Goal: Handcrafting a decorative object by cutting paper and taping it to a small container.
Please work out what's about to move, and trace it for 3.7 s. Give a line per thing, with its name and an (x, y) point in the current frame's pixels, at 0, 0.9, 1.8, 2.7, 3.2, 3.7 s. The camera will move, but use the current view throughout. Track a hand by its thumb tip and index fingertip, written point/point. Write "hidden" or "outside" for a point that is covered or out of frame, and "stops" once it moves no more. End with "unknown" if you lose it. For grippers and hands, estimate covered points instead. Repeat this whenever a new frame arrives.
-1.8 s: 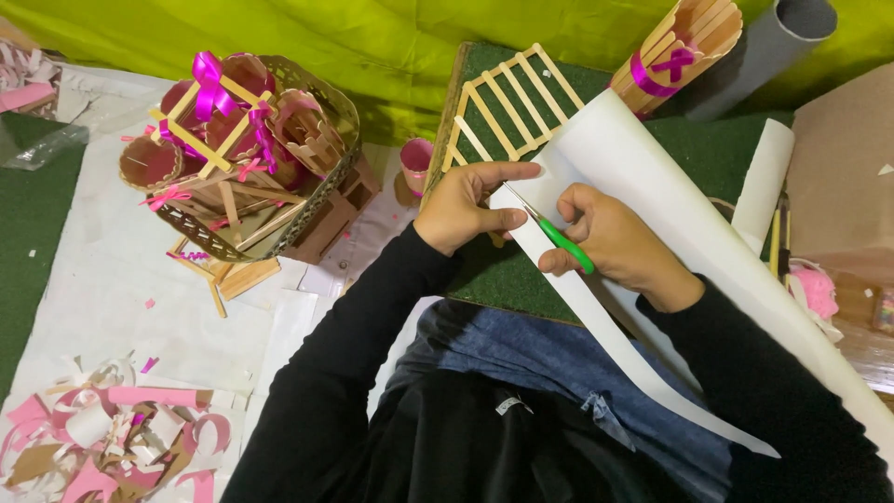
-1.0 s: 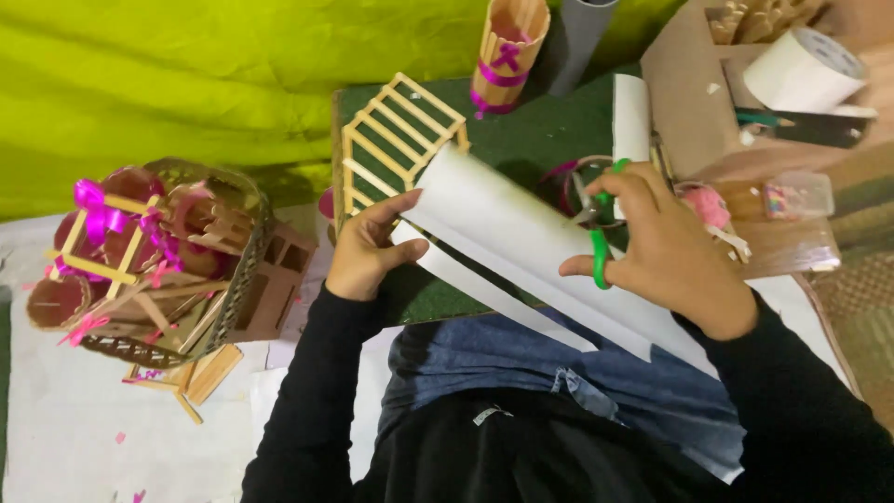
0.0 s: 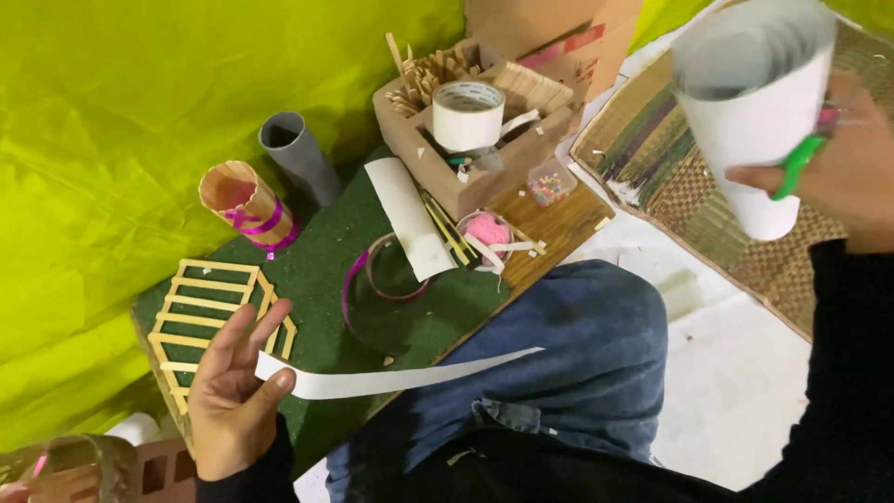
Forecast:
green-handled scissors: (813, 142) (579, 23) (663, 172) (590, 400) stops
large white paper roll: (754, 112) (553, 24) (558, 57) stops
long white paper strip: (391, 380) (367, 365) (378, 362) (340, 409) (294, 453) (280, 468)
magenta ribbon spool: (391, 268) (391, 268) (391, 268) (391, 268) (405, 284) (438, 253)
small curled white paper sheet: (409, 217) (409, 217) (409, 217) (409, 217) (409, 217) (400, 201)
left hand: (292, 386)/(251, 310) (264, 372)/(236, 308) (277, 367)/(254, 342) (265, 418)/(234, 409) (225, 460)/(191, 464) (201, 483)/(169, 487)
right hand: (743, 175)/(789, 79) (551, 60)/outside (638, 196)/(668, 123) (585, 350)/(577, 344) (409, 313)/(394, 300) (306, 282)/(309, 278)

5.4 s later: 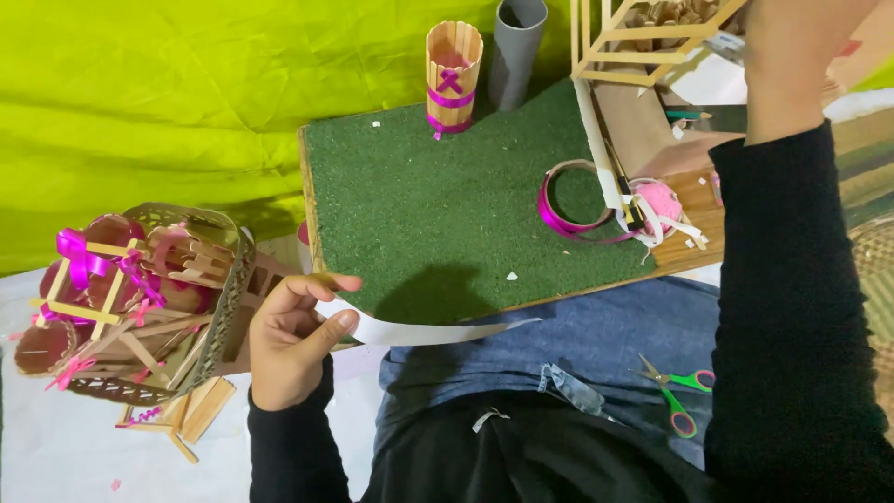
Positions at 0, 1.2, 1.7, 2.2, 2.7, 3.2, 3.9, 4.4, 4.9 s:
long white paper strip: (419, 334) (427, 333) (436, 318) (450, 285) (443, 248) (469, 236) (442, 166) (407, 154) (440, 165)
small clear bead container: (741, 187) (741, 187) (741, 187) (733, 203) (503, 244) (354, 242) (374, 209) (404, 185) (403, 175)
left hand: (356, 316)/(328, 302) (360, 323)/(340, 299) (360, 312)/(339, 295) (363, 233)/(347, 229) (353, 249)/(342, 221) (359, 251)/(336, 218) (367, 216)/(345, 171) (398, 191)/(363, 133) (399, 188)/(387, 171)

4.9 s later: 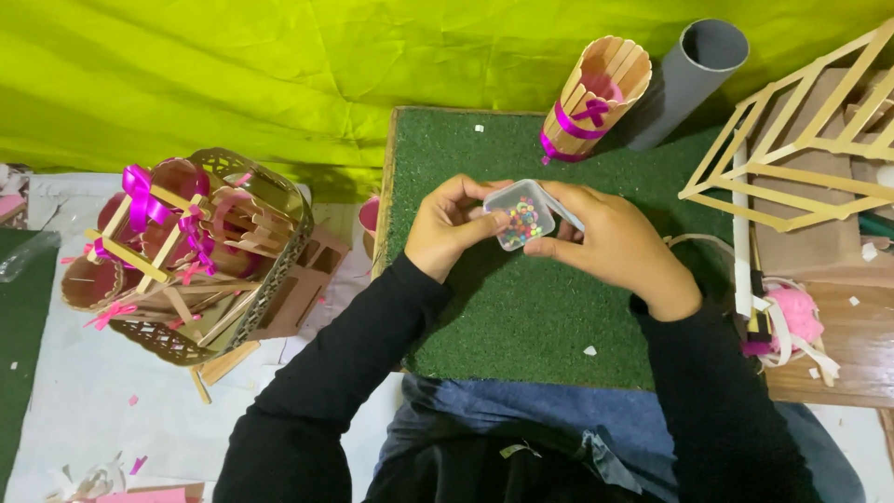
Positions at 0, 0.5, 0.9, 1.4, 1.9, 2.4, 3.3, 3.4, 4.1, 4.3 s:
long white paper strip: (562, 211) (582, 218) (574, 209) (568, 213) (561, 195) (524, 154) (527, 190) (529, 192) (535, 199) (537, 202)
small clear bead container: (520, 215) (537, 221) (524, 215) (534, 220) (522, 205) (501, 175) (508, 214) (499, 203) (497, 195) (498, 194)
left hand: (505, 222)/(495, 197) (500, 208)/(495, 217) (505, 212)/(499, 186) (503, 214)/(498, 209) (498, 205)/(487, 205) (478, 182)/(470, 188) (508, 212)/(503, 178) (497, 199)/(490, 173) (505, 203)/(491, 169) (524, 235)/(492, 173)
right hand: (530, 253)/(536, 186) (540, 239)/(533, 185) (548, 224)/(535, 177) (535, 223)/(525, 186) (548, 213)/(537, 168) (479, 230)/(527, 142) (533, 247)/(528, 181) (527, 238)/(528, 182) (529, 214)/(520, 178) (529, 218)/(522, 181)

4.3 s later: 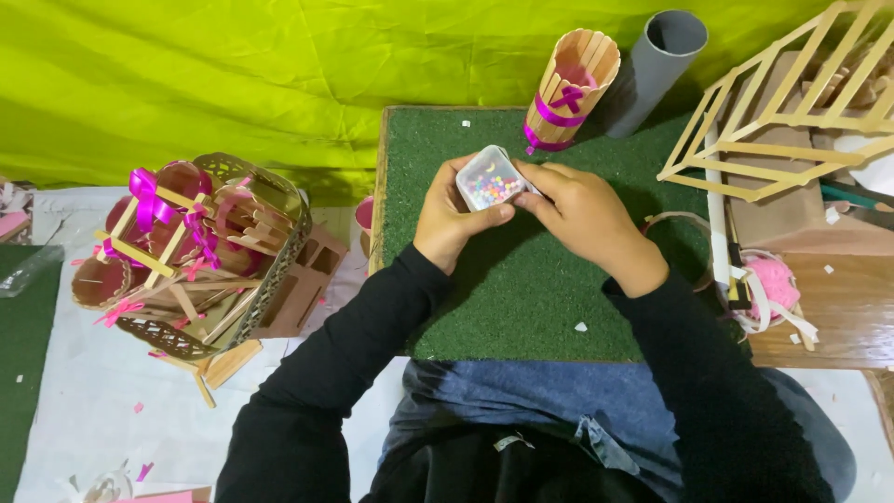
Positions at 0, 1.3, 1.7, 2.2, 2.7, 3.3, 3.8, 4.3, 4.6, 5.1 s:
long white paper strip: (528, 186) (553, 202) (533, 195) (532, 237) (568, 230) (568, 233) (555, 226) (550, 229) (535, 191) (544, 198)
small clear bead container: (490, 180) (500, 188) (501, 178) (503, 179) (519, 212) (507, 211) (495, 207) (498, 208) (498, 200) (510, 214)
left hand: (516, 217)/(484, 161) (525, 219)/(491, 161) (528, 209)/(481, 147) (527, 221)/(489, 174) (545, 247)/(518, 165) (525, 241)/(518, 179) (523, 232)/(506, 174) (508, 225)/(505, 173) (501, 214)/(497, 159) (509, 225)/(513, 172)
right hand: (520, 201)/(513, 165) (530, 203)/(526, 187) (534, 220)/(535, 177) (510, 232)/(533, 161) (534, 243)/(539, 187) (646, 434)/(646, 434) outside (595, 419)/(582, 407) (727, 421)/(731, 413) outside/(721, 479)

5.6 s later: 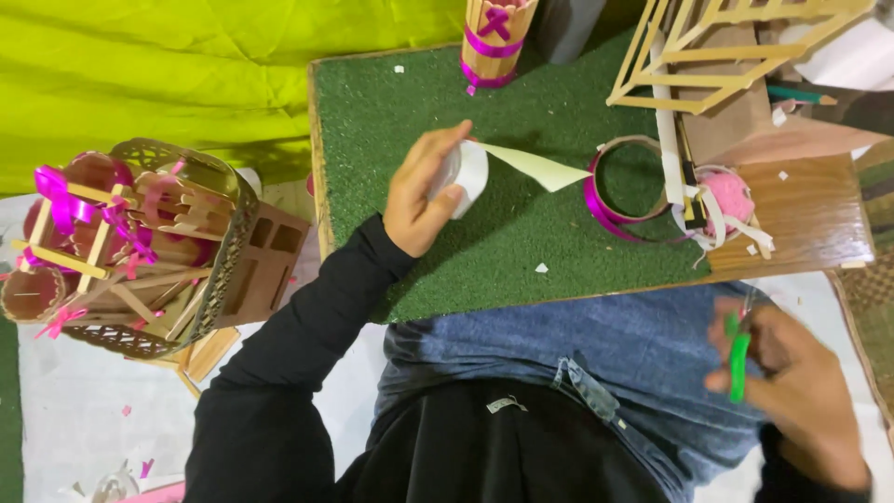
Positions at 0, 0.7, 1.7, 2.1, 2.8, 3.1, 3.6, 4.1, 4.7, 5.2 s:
green-handled scissors: (739, 342) (595, 88) (532, 153) (554, 112) (546, 84) (544, 165) (523, 165) (522, 165) (530, 168) (532, 169)
long white paper strip: (489, 154) (477, 103) (474, 149) (486, 160) (456, 149) (452, 135) (468, 174) (469, 176) (470, 179) (474, 183)
small clear bead container: (460, 177) (453, 154) (451, 175) (466, 184) (445, 177) (441, 180) (450, 195) stops
left hand: (457, 195)/(466, 129) (456, 175)/(444, 112) (471, 198)/(460, 148) (473, 204)/(473, 159) (446, 189)/(447, 142) (437, 195)/(439, 140) (450, 212)/(458, 157) (452, 212)/(458, 158) (452, 215)/(461, 161) (455, 217)/(465, 163)
right hand: (706, 387)/(716, 314) (539, 98)/(622, 58) (500, 183)/(529, 130) (511, 153)/(547, 113) (510, 146)/(538, 87) (542, 226)/(553, 144) (536, 235)/(545, 159) (534, 235)/(542, 158) (576, 202)/(549, 181) (566, 206)/(550, 190)

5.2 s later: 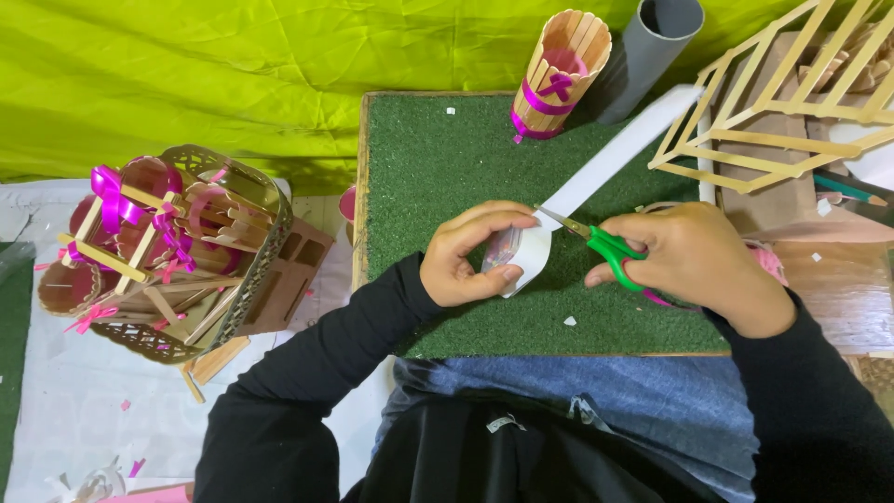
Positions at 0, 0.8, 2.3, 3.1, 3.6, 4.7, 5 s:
green-handled scissors: (595, 238) (550, 257) (537, 283) stops
long white paper strip: (536, 243) (501, 222) (469, 191) (480, 197) (460, 187) (495, 246) (494, 245)
small clear bead container: (515, 256) (487, 227) (474, 215) (475, 207) (468, 202) (482, 244) (480, 244)
left hand: (512, 273)/(532, 224) (495, 242)/(481, 192) (447, 199)/(472, 175) (474, 220)/(481, 185) (435, 176)/(464, 170) (498, 265)/(506, 229) (500, 268)/(491, 221)
right hand: (618, 274)/(603, 256) (587, 254)/(569, 239) (509, 178)/(506, 145) (491, 225)/(494, 194) (488, 204)/(495, 140) (518, 222)/(510, 218) (516, 230)/(508, 229)

